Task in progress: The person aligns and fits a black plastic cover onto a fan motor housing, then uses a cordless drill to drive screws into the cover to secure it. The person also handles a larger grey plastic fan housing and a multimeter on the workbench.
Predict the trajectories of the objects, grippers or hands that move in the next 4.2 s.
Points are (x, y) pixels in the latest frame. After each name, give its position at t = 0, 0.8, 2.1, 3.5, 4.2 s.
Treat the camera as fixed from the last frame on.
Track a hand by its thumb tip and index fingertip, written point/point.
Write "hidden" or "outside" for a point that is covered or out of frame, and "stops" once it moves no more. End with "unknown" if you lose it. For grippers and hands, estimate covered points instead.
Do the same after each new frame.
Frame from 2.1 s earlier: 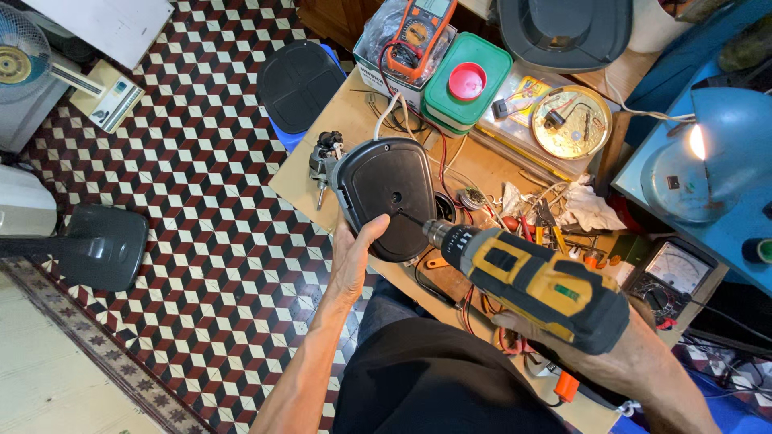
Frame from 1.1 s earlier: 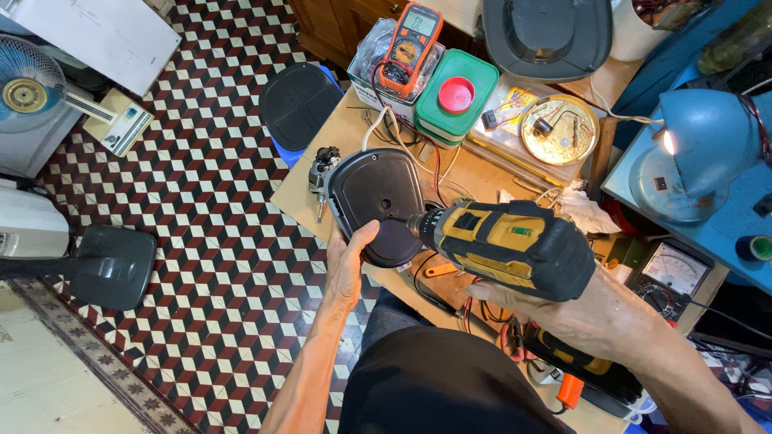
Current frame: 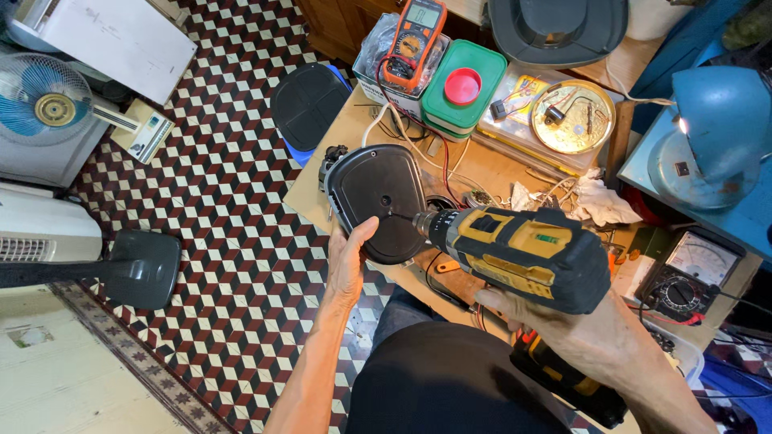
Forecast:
yellow and black cordless drill: (525, 254) (619, 268) (627, 333) (622, 330) (680, 389)
grey fan housing with black cover: (376, 203) (401, 206) (452, 228) stops
small metal screw: hidden (416, 217) hidden (474, 245) (488, 270)
left hand: (371, 222)/(365, 196) (398, 225)/(395, 207) (464, 254)/(432, 213) (468, 260)/(424, 214) (478, 264)/(513, 278)
right hand: (487, 305)/(489, 273) (566, 291)/(571, 279) (596, 346)/(577, 335) (587, 342)/(569, 333) (640, 403)/(630, 371)

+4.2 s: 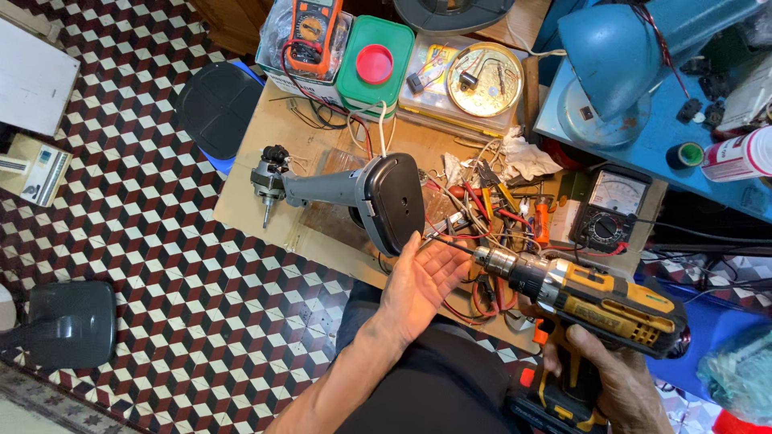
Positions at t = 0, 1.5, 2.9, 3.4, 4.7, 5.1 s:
yellow and black cordless drill: (603, 304) (604, 282) (530, 215) (528, 212) (521, 194) (523, 192)
grey fan housing with black cover: (384, 201) (384, 201) (379, 215) stops
left hand: (415, 234)/(449, 239) (440, 190)/(457, 189) (389, 182)/(373, 164) (389, 184)/(370, 163) (388, 186)/(363, 150) (388, 187)/(363, 149)
right hand: (573, 324)/(562, 299) (569, 297)/(563, 264) (508, 233)/(490, 238) (505, 235)/(493, 239) (495, 221)/(488, 230) (494, 217)/(488, 225)

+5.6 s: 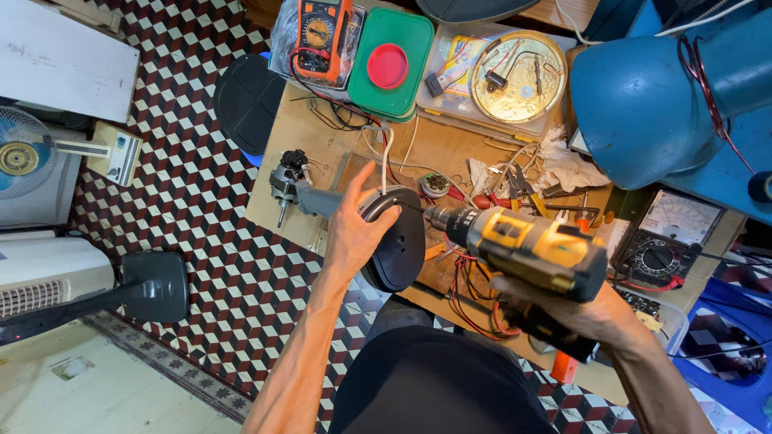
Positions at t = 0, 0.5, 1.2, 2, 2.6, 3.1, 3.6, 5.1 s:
yellow and black cordless drill: (531, 250) (579, 281) (527, 268) (548, 277) (545, 266) (553, 268) (593, 270) (549, 238)
grey fan housing with black cover: (387, 237) (378, 234) (335, 234) (395, 223) (408, 205) (410, 215) (416, 215) (408, 216)
left hand: (396, 211)/(372, 164) (380, 211)/(353, 171) (315, 209)/(288, 172) (387, 196)/(365, 173) (394, 174)/(365, 151) (403, 177)/(374, 155) (419, 184)/(394, 172) (411, 187)/(394, 173)
right hand: (509, 283)/(499, 229) (551, 320)/(557, 274) (498, 290)/(505, 271) (515, 299)/(523, 265) (521, 277)/(530, 246) (530, 275)/(541, 245) (542, 292)/(554, 269) (505, 264)/(499, 255)

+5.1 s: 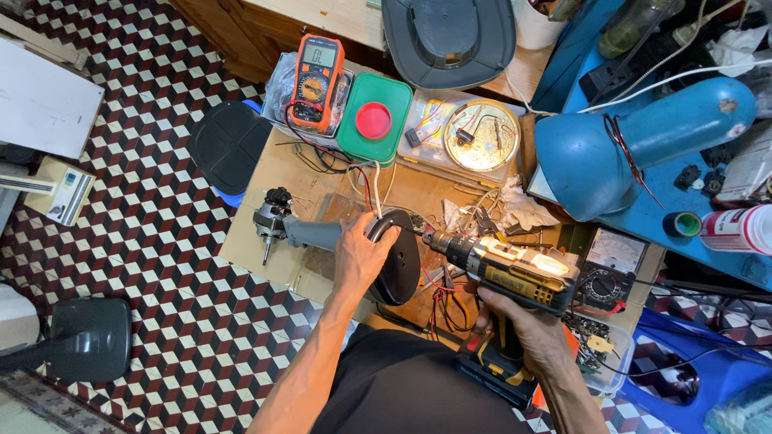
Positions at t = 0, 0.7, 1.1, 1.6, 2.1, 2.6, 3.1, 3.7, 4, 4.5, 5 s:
yellow and black cordless drill: (516, 271) (521, 255) (521, 252) (525, 253) (532, 253) (562, 282) (530, 296) (508, 352) outside outside outside
grey fan housing with black cover: (388, 256) (387, 259) (387, 259) (389, 258) (387, 256) (388, 259) (388, 265) (396, 270) stops
left hand: (396, 228)/(380, 216) (394, 237)/(380, 219) (392, 237)/(379, 219) (396, 235)/(368, 203) (399, 228)/(393, 210) (403, 222)/(397, 216) (406, 230)/(396, 222) (469, 179)/(466, 184) (479, 162)/(479, 168) (505, 368)/(491, 364) (537, 385)/(534, 379)
right hand: (482, 294)/(475, 288) (489, 282)/(485, 284) (488, 276)/(489, 285) (493, 276)/(493, 282) (498, 275)/(497, 280) (522, 298)/(510, 300) (496, 307)/(498, 306) (476, 359)/(490, 347) (515, 418)/(532, 407) outside outside

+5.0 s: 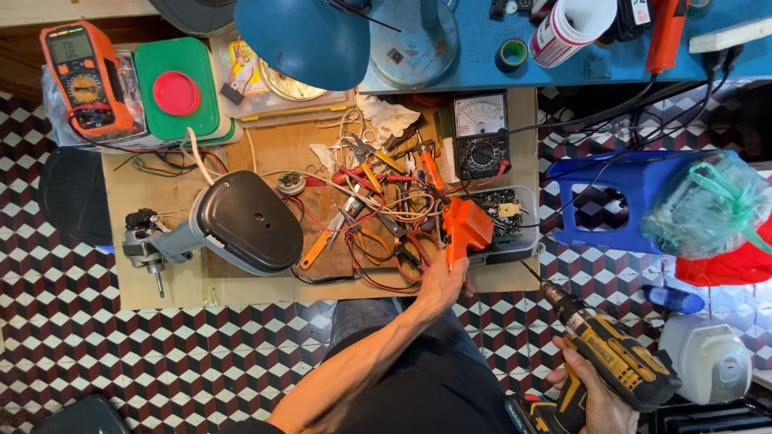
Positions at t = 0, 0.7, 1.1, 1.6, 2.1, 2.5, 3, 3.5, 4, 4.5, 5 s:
yellow and black cordless drill: (618, 356) (607, 330) (611, 278) (563, 233) (581, 224) (588, 234) (584, 241) (584, 257) (595, 270) (603, 272) (648, 255)
orange soldering gun: (466, 227) (399, 222) (378, 224) stops
left hand: (463, 262)/(462, 260) (380, 236)/(373, 221) (459, 224)/(455, 223) (420, 151)/(428, 158) (454, 226)/(440, 212) (469, 233)/(464, 230) (464, 229)/(459, 230) (445, 219)/(442, 215) (446, 212)/(440, 212) (443, 211)/(439, 208) (448, 212)/(456, 208)
right hand: (570, 350)/(578, 335) (560, 334)/(563, 317) (577, 295)/(575, 285) (547, 259)/(543, 255) (558, 246)/(555, 239) (560, 257)/(557, 244) (555, 263)/(552, 250) (553, 276)/(548, 263) (563, 287)/(557, 277) (572, 288)/(566, 278) (604, 279)/(584, 264)

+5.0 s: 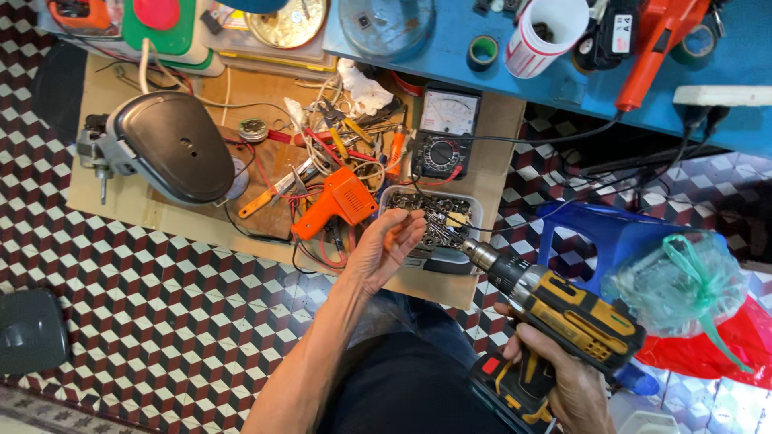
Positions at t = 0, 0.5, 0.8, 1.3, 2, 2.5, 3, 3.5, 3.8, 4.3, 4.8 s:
yellow and black cordless drill: (574, 317) (562, 283) (553, 272) (531, 247) (384, 178) (332, 166) (319, 160) (322, 161) (319, 162) (315, 162) (300, 157)
small metal screw: hidden (377, 206) (371, 206) (358, 196) (240, 152) (201, 151) (196, 149) (196, 150) (194, 149) hidden hidden
left hand: (398, 214)/(409, 213) (364, 209)/(373, 211) (356, 209)/(367, 209) (338, 195)/(352, 194) (192, 190)/(175, 178) (207, 172)/(181, 172) (208, 173)/(191, 181) stops
right hand: (522, 328)/(511, 307) (510, 308)/(504, 285) (502, 302)/(495, 280) (487, 278)/(480, 260) (358, 205)/(348, 196) (306, 198)/(309, 199) (295, 193)/(293, 197) (293, 194)/(295, 198) (291, 195)/(296, 195) (288, 195)/(295, 193) (273, 189)/(282, 186)

